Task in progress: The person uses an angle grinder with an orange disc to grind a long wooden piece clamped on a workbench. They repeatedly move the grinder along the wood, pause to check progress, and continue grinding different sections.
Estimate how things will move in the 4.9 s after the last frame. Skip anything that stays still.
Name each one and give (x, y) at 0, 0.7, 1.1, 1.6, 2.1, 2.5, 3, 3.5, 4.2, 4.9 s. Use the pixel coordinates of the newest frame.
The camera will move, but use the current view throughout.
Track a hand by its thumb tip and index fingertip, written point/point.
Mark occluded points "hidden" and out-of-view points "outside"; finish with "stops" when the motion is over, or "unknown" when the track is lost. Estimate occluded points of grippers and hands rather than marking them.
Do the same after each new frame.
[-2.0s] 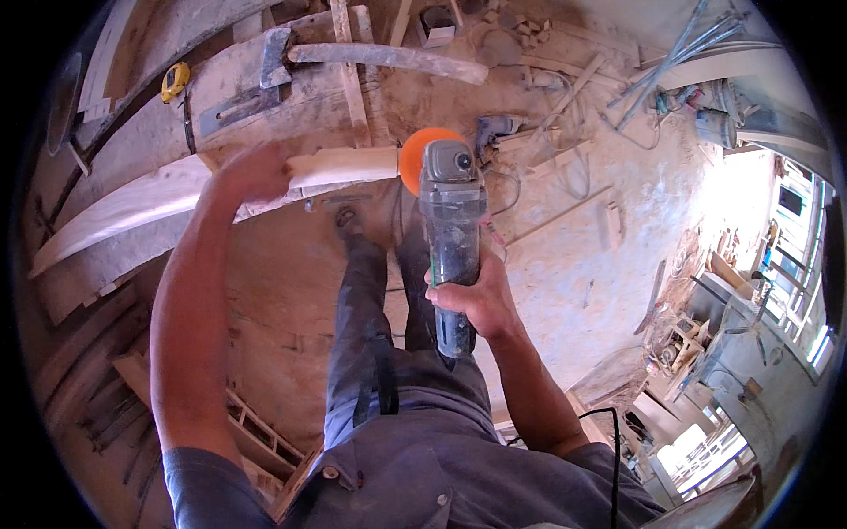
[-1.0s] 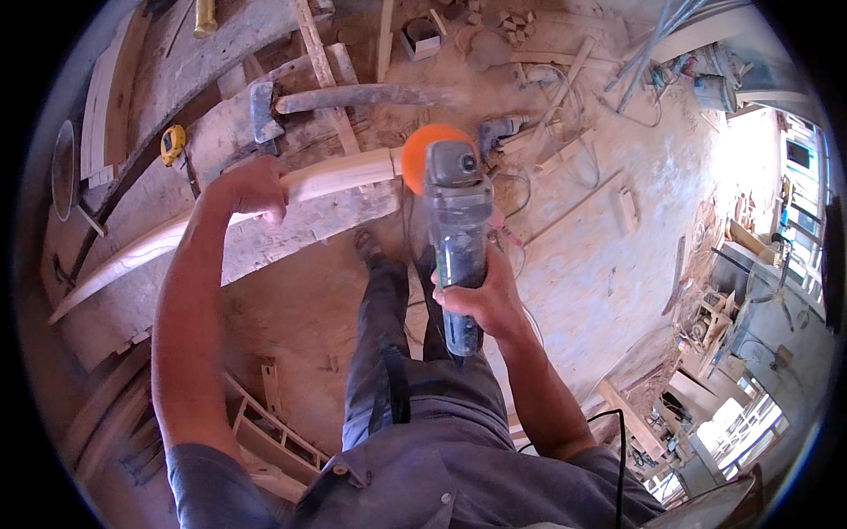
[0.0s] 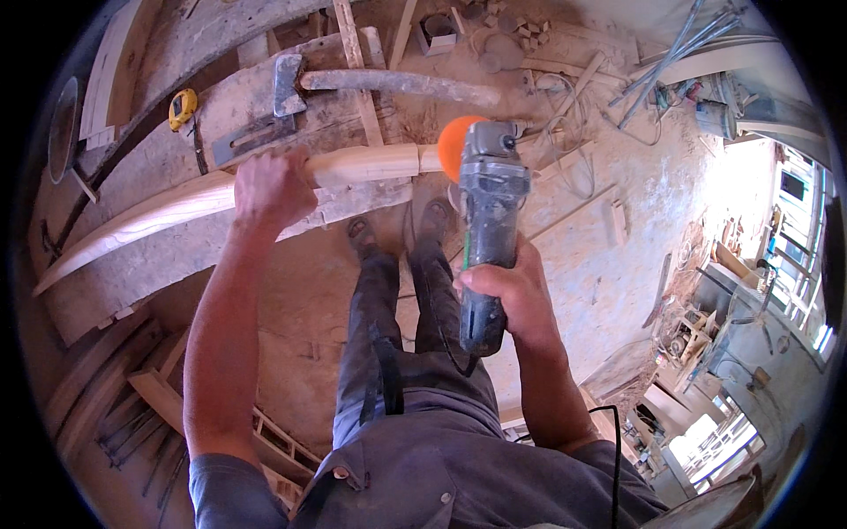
angle grinder with orange disc: (491, 214) (479, 204) (484, 205) (474, 206) (479, 215) (490, 222) (486, 237) (483, 249) (471, 255) (483, 239)
long shaped wooden piece: (225, 190) (211, 171) (211, 162) (212, 172) (220, 185) (225, 187) (231, 197) (235, 209) (239, 213) (245, 209)
left hand: (297, 174)/(296, 170) (285, 162)/(286, 148) (281, 163)/(290, 136) (286, 162)/(289, 149) (290, 172)/(294, 164) (293, 175)/(299, 164) (298, 187)/(298, 178) (305, 206)/(304, 189) (309, 211)/(307, 194) (306, 216)/(311, 200)
right hand: (470, 274)/(470, 244) (455, 263)/(459, 226) (454, 258)/(459, 225) (449, 263)/(457, 224) (454, 275)/(459, 238) (461, 281)/(463, 249) (463, 297)/(468, 263) (462, 304)/(466, 271) (454, 308)/(459, 277) (462, 298)/(466, 264)

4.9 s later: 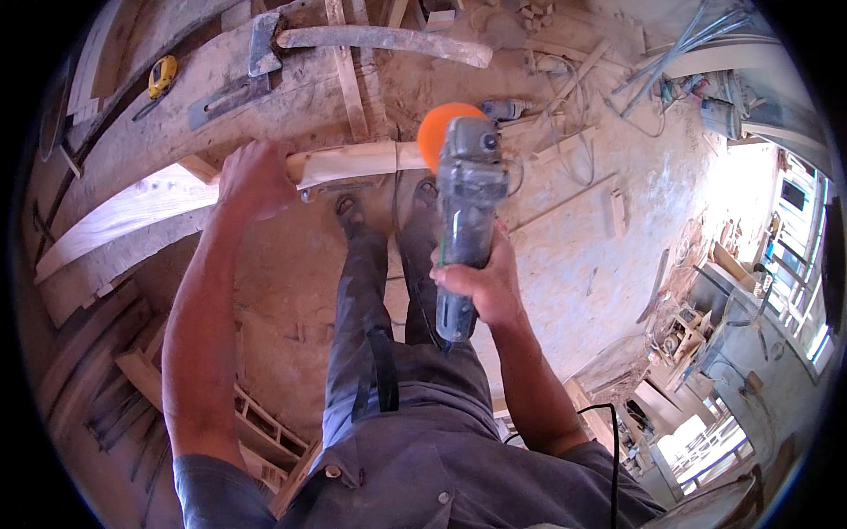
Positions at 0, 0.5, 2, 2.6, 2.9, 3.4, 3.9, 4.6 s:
angle grinder with orange disc: (467, 209) (459, 215) (451, 211) (475, 188) (495, 204) (459, 196) (448, 211) (477, 200)
left hand: (276, 185)/(283, 168) (284, 178)/(286, 153) (282, 172)/(283, 155) (282, 175)/(284, 152) (276, 173)/(278, 145) (275, 167)/(278, 142) (278, 173)/(280, 152) (282, 175)/(283, 155)
right hand: (441, 275)/(448, 237) (438, 280)/(446, 239) (430, 274)/(438, 236) (450, 246)/(455, 214) (469, 262)/(475, 219) (442, 258)/(445, 224) (431, 274)/(436, 236) (449, 259)/(452, 227)

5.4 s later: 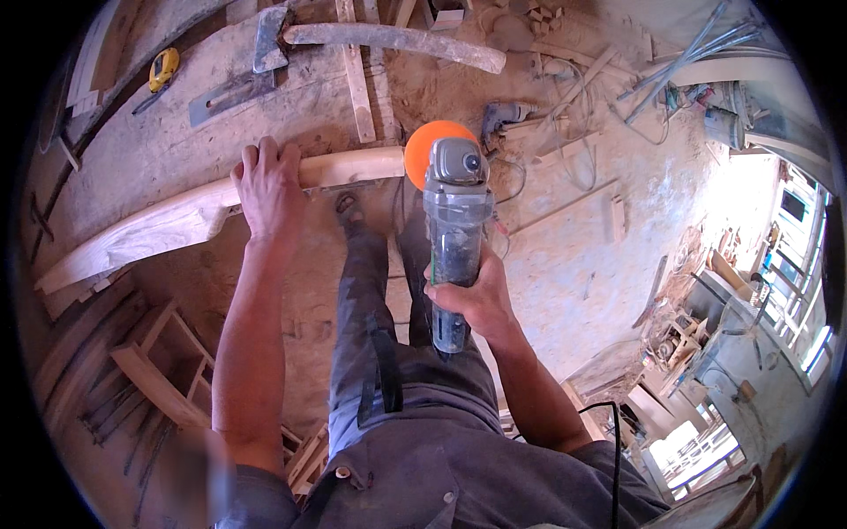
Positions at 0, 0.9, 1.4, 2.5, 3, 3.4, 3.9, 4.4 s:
angle grinder with orange disc: (455, 227) (513, 207) (460, 196) (477, 214) (484, 215) (485, 221) (481, 233) (480, 252)
long shaped wooden piece: (228, 193) (214, 169) (216, 178) (212, 186) (216, 189) (221, 199) (225, 202) (227, 210)
left hand: (288, 178)/(292, 154) (276, 146)/(278, 127) (281, 155)/(282, 131) (277, 159)/(278, 141) (280, 167)/(279, 150) (282, 162)/(280, 159) (285, 172)/(284, 166) (287, 179)/(286, 180)
right hand: (434, 287)/(443, 250) (482, 268)/(485, 227) (440, 262)/(443, 223) (453, 281)/(456, 237) (456, 282)/(461, 238) (456, 292)/(461, 245) (457, 305)/(463, 257) (460, 320)/(462, 274)

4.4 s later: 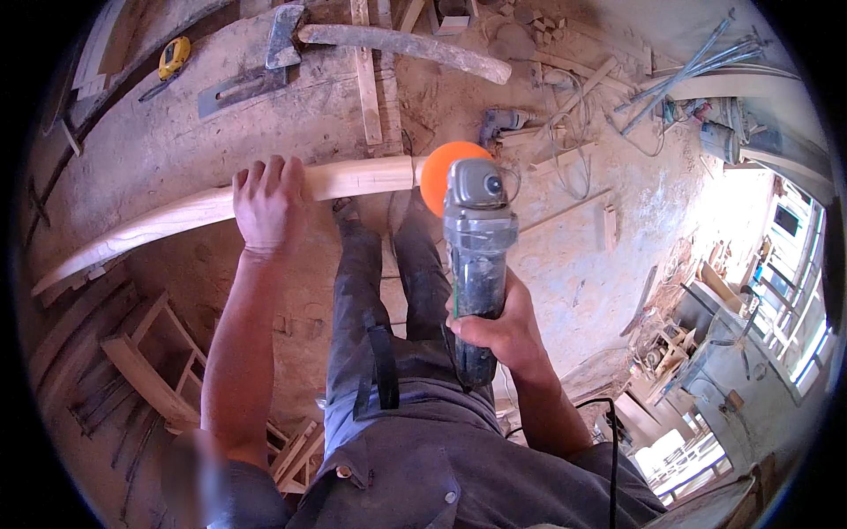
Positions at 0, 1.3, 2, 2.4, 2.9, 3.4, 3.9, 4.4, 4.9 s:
angle grinder with orange disc: (478, 254) (518, 227) (513, 241) (440, 205) (518, 233) (548, 211) outside outside outside
long shaped wooden piece: (226, 202) (228, 224) (180, 189) (178, 190) (180, 184) (180, 184) (184, 199) (198, 219) (201, 225)
left hand: (292, 175)/(291, 175) (296, 200)/(297, 189) (270, 156)/(283, 133) (273, 156)/(288, 122) (427, 231)/(411, 209) (521, 214)/(538, 212) (218, 130)/(201, 124) (220, 146)/(215, 143) (228, 152)/(219, 145)
right hand: (456, 319)/(460, 275) (508, 287)/(504, 263) (503, 297)/(504, 257) (442, 276)/(450, 228) (494, 292)/(489, 248) (538, 283)/(515, 211) (470, 83)/(487, 8) outside outside

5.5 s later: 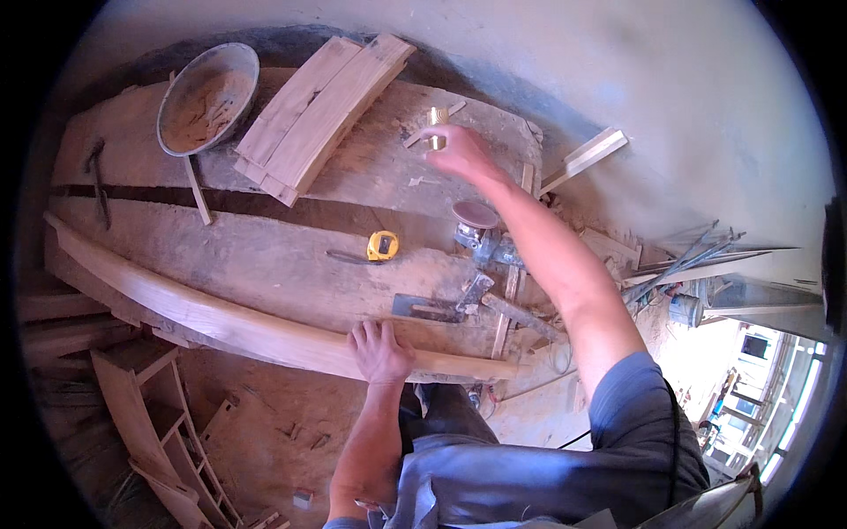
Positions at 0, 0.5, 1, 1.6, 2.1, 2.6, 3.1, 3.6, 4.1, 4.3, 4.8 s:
long shaped wooden piece: (285, 340) (277, 329) (273, 326) (281, 334) (314, 334) (310, 334) (310, 336) (315, 342) (319, 349) (318, 347) (315, 342)
brass sleeve: (438, 128) (498, 266) (438, 283) (521, 359) (542, 373) (533, 368) (530, 368) (521, 370) stops
left hand: (396, 340)/(386, 325) (384, 326)/(377, 320) (375, 324)/(371, 324) (370, 326)/(366, 320) (348, 320)/(343, 311) (343, 318)/(338, 308) (345, 318)/(340, 311) (351, 322)/(348, 316) stops
right hand: (428, 152)/(424, 139) (475, 305)/(465, 287) (444, 283)/(439, 265) (511, 364)/(534, 327) (542, 367)/(554, 363) (529, 366)/(542, 356) (526, 372)/(533, 360) (530, 386)/(524, 377) (528, 386)/(522, 379) (527, 377)/(523, 375) (527, 385)/(521, 375)

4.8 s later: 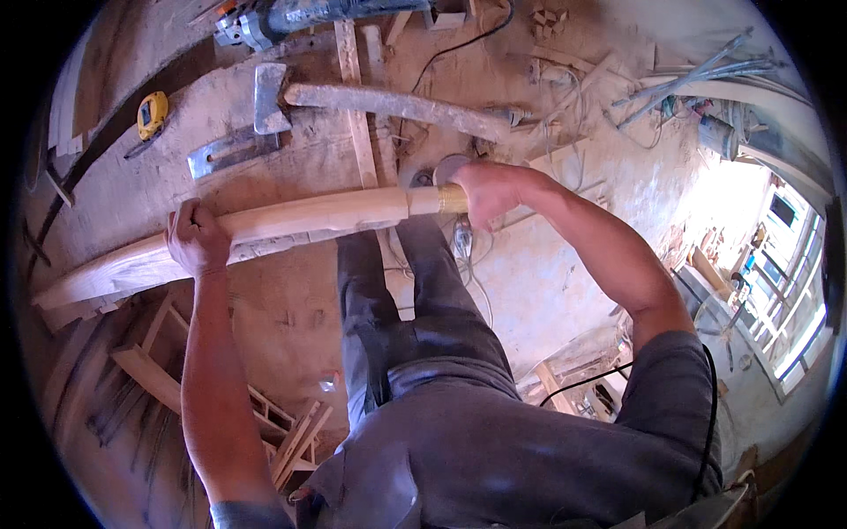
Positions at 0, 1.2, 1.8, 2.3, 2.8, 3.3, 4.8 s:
long shaped wooden piece: (241, 229) (246, 229) (243, 232) (245, 230) (241, 230) (239, 232) (161, 264)
brass sleeve: (455, 198) (456, 199) (451, 205) (448, 201) (445, 200) (439, 203) (193, 125)
left hand: (196, 208)/(199, 202) (195, 211)/(195, 201) (201, 210)/(201, 202) (198, 211)/(200, 202) (198, 210)/(199, 201) (191, 216)/(193, 206) (232, 209)/(230, 212)
right hand: (477, 224)/(467, 208) (487, 225)/(468, 209) (473, 218)/(468, 202) (463, 219)/(458, 192) (460, 205)/(453, 187) (460, 211)/(451, 196) (334, 28)/outside

